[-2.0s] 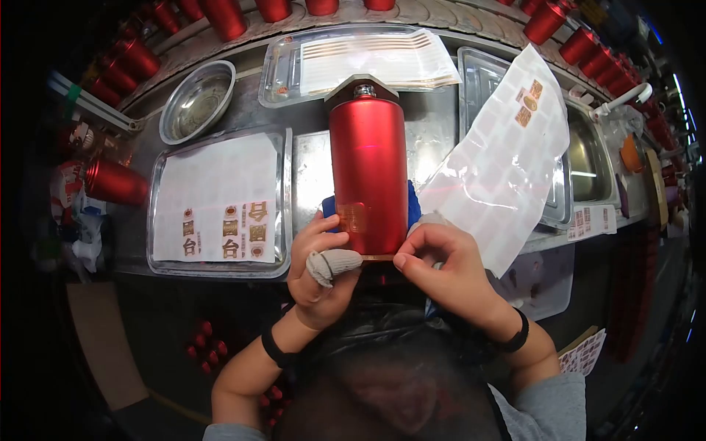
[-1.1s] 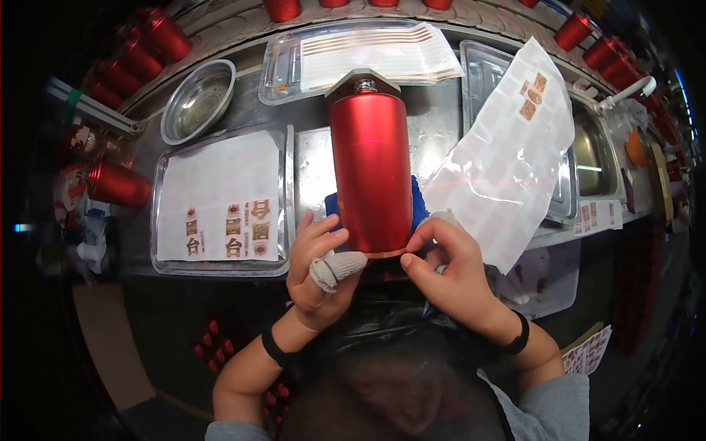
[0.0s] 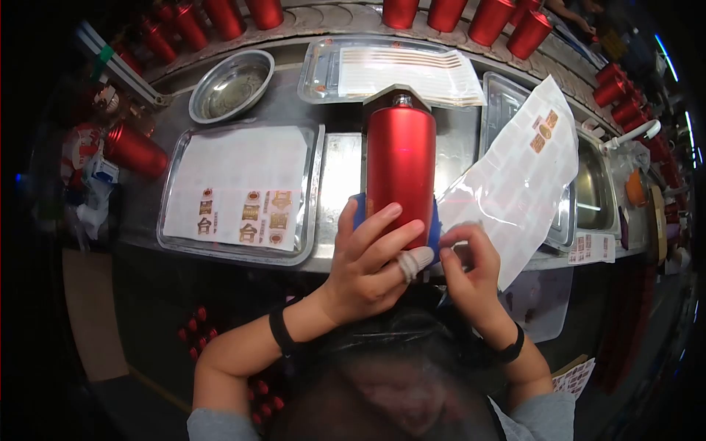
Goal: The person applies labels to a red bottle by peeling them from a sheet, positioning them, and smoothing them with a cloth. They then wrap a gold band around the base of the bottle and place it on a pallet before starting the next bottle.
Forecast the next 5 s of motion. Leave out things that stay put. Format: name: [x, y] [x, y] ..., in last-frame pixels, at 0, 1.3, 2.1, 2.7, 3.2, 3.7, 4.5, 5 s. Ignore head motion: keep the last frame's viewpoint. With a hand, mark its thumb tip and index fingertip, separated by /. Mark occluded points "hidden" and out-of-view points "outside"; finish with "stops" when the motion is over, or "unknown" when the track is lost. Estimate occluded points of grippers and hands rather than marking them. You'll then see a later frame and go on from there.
red bottle: [400, 171] [397, 172] [402, 168] [418, 170] [402, 175] stops
thin gold band: hidden [390, 251] [403, 254] [417, 252] [400, 253] [401, 253] [405, 252] [396, 251]
square gold decal: [606, 247] [606, 247] [606, 247] [606, 247] [594, 246] [589, 223] [584, 196] [399, 160]
left hand: [404, 267]/[420, 255] [379, 246]/[349, 191] [402, 253]/[391, 198] [408, 252]/[429, 203] [393, 252]/[395, 200] [395, 251]/[391, 198] [400, 247]/[366, 161] [398, 250]/[360, 164]
right hand: [446, 252]/[445, 240] [425, 265]/[419, 259] [428, 275]/[427, 267] [507, 240]/[509, 232] [588, 246]/[592, 234] [592, 215]/[594, 216] [589, 190]/[590, 190] [413, 163]/[417, 155]

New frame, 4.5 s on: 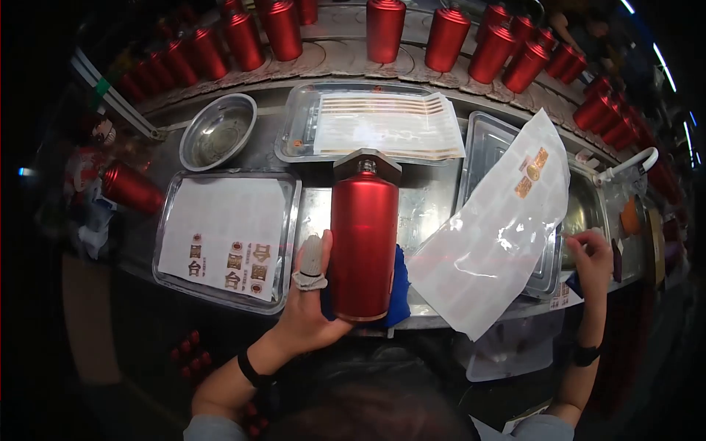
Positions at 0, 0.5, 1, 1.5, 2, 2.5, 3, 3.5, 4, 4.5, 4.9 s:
thin gold band: [361, 319] [353, 317] [349, 314] [347, 312] stops
square gold decal: [567, 245] [336, 248] [337, 222] [352, 220] stops
left hand: [361, 309]/[325, 237] [359, 313]/[322, 237] [353, 249]/[325, 197] [348, 247]/[322, 198] [350, 243]/[325, 197] [350, 241]/[325, 197] [345, 239]/[330, 204] [345, 241]/[330, 206] [328, 233]/[320, 197] [343, 239]/[327, 201] [342, 234]/[324, 194]
right hand: [571, 242]/[573, 241] [361, 248]/[366, 241] [362, 222]/[368, 216] [368, 244]/[394, 211] [366, 228]/[394, 207] [364, 221]/[393, 207] [369, 231]/[395, 208] [372, 228]/[394, 205] [386, 234]/[398, 209] [371, 237]/[396, 209] [374, 229]/[397, 208]

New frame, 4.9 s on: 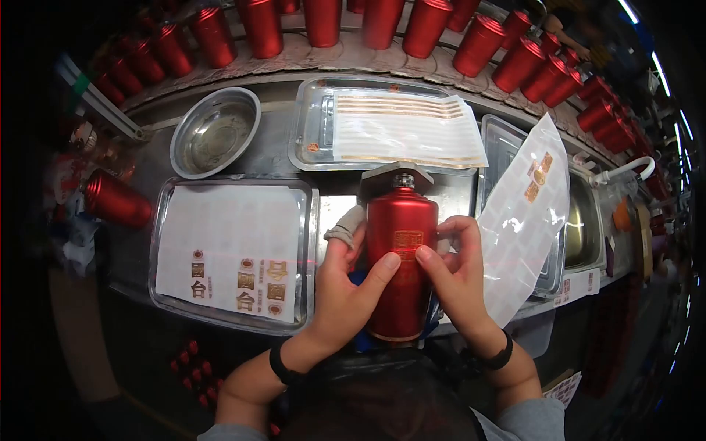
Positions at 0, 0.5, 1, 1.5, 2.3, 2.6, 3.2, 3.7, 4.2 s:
small blue squeegee: hidden hidden hidden hidden hidden [462, 289] [451, 194] [421, 263] hidden
left hand: [391, 259]/[361, 212] [391, 256]/[364, 215] [388, 247]/[364, 211] [393, 234]/[369, 201] [392, 284]/[364, 233] [396, 291]/[363, 233] [403, 294]/[368, 236] [363, 285]/[358, 235] [367, 282]/[361, 230]
right hand: [420, 251]/[440, 227] [422, 249]/[440, 228] [424, 241]/[440, 227] [421, 232]/[439, 227] [416, 276]/[440, 232] [480, 229]/[469, 229] [448, 198]/[458, 183] [432, 284]/[429, 282] [414, 321]/[405, 317]

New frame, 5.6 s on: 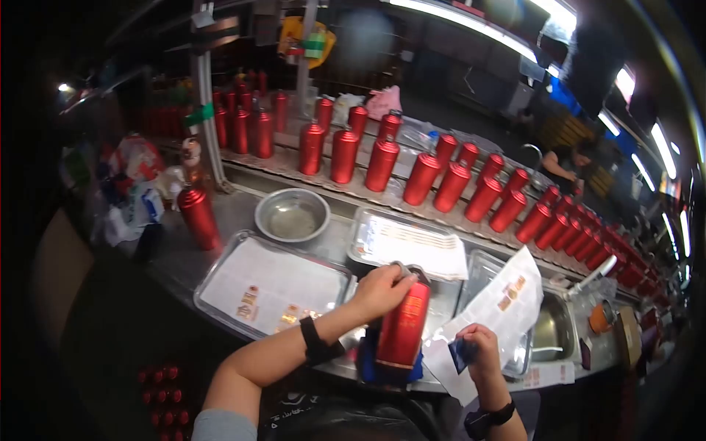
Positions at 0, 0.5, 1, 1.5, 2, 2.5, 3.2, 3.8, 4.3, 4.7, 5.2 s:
red bottle: [404, 322] [410, 330] [190, 398] outside outside outside hidden hidden hidden hidden hidden
red bottle: [200, 217] [200, 217] [200, 217] [200, 217] [200, 217] [200, 217] [200, 217] [185, 224] [250, 265] [395, 334] [395, 317]
small blue squeegee: [461, 354] hidden hidden hidden hidden hidden hidden [427, 343] [416, 327] [438, 311] [461, 291]
left hand: [413, 277]/[400, 283] [415, 276]/[402, 284] [171, 380]/[161, 374] outside outside unknown
right hand: [460, 339]/[459, 333] [392, 376]/[423, 334] [294, 414]/[261, 379] [265, 380]/[258, 348] [271, 364]/[261, 347] [277, 369]/[268, 355] [342, 322]/[336, 328] [436, 323]/[426, 324] [395, 337]/[399, 306] [406, 374]/[424, 329] [410, 360]/[425, 318]

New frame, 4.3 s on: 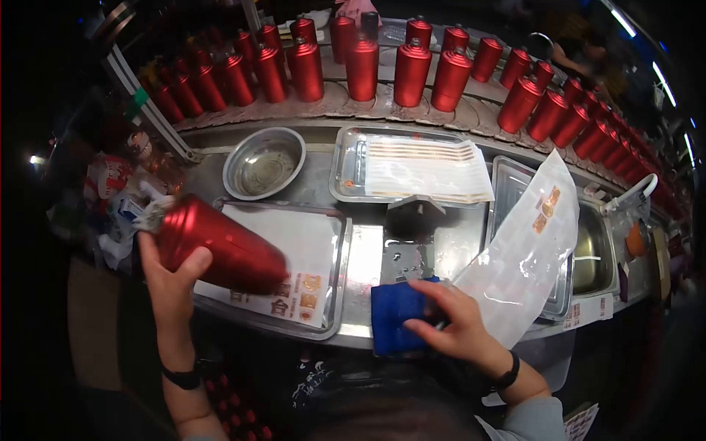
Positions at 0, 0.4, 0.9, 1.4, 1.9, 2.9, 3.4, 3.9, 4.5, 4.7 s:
red bottle: [221, 249] [418, 304] [419, 279] stops
red bottle: [238, 80] [238, 80] [238, 80] [238, 80] [238, 80] [323, 81] [168, 187] [174, 187] [104, 189] [104, 189]
red bottle: [271, 75] [271, 75] [271, 75] [271, 75] [271, 75] [424, 83] [458, 95] [424, 161] [156, 238] [146, 240]
small blue squeegee: [435, 313] [467, 286] [500, 255] [525, 229] [475, 114] hidden hidden hidden [303, 352] [297, 347]
left hand: [200, 251]/[173, 200] [437, 272]/[406, 253] [441, 256]/[415, 235] [326, 175]/[318, 166] [302, 79]/[286, 70] [327, 13]/[327, 12] [134, 153]/[134, 154] [145, 156]/[124, 165] [121, 241]/[97, 223] [130, 235]/[107, 238]
right hand: [407, 324]/[412, 283] [425, 362]/[448, 310] [433, 340]/[452, 290] [509, 188]/[510, 166] [448, 87]/[472, 63] [421, 67]/[448, 54] [458, 78]/[482, 41] [377, 216]/[389, 60] [236, 288]/[250, 164] [368, 252]/[361, 204]

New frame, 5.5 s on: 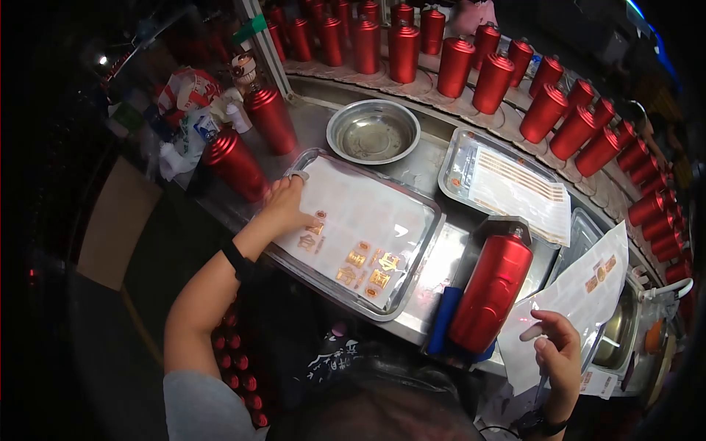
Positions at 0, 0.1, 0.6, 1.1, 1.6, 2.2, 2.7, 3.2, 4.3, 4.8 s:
red bottle: [492, 292] [492, 292] [492, 292] [360, 230] [336, 205] [318, 180] [306, 167] [290, 153] [285, 138] [270, 130]
gold Chinese character decal: [312, 232] [306, 223] [279, 173] [266, 155] [339, 196] [332, 183] [322, 172] [311, 163] [306, 151] [290, 143]
small blue squeegee: [543, 381] [533, 383] hidden hidden hidden hidden hidden [291, 186] [289, 162] [277, 140]
left hand: [315, 223]/[299, 180] [308, 214]/[293, 173] [278, 162]/[270, 147] [269, 159]/[275, 146] [332, 175]/[348, 159] [325, 153]/[340, 136] [316, 141]/[328, 127] [286, 153]/[306, 143] [281, 147]/[299, 135] [270, 143]/[281, 137]
right hand: [537, 341]/[536, 314] [530, 341]/[529, 315] [471, 328]/[475, 304] [350, 300]/[379, 253] [331, 266]/[352, 223] [316, 190]/[360, 176] [306, 178]/[346, 163] [297, 162]/[331, 151] [300, 138]/[323, 130] [289, 117]/[302, 112]

